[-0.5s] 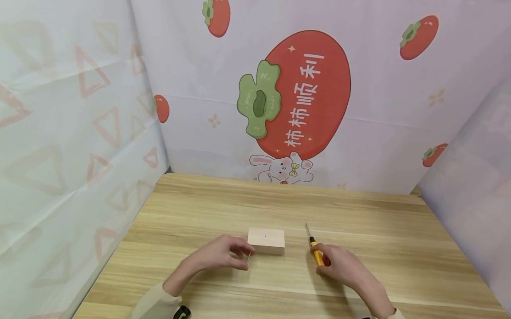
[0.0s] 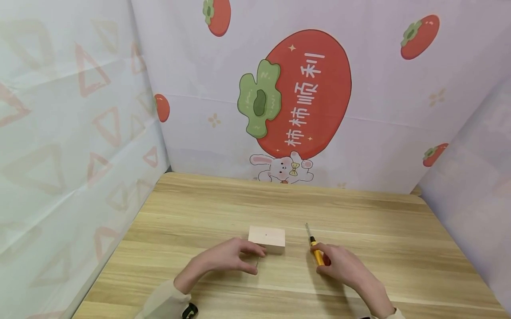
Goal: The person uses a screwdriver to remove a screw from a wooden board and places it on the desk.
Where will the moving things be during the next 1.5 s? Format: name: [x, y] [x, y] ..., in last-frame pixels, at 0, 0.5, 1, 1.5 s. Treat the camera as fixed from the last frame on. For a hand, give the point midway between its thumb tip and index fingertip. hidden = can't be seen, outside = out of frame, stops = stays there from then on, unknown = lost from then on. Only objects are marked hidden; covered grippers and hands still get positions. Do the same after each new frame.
small metal screw: [259, 262] [254, 254] [246, 257] [243, 258]
left hand: [261, 267] [258, 259] [249, 263] [247, 264]

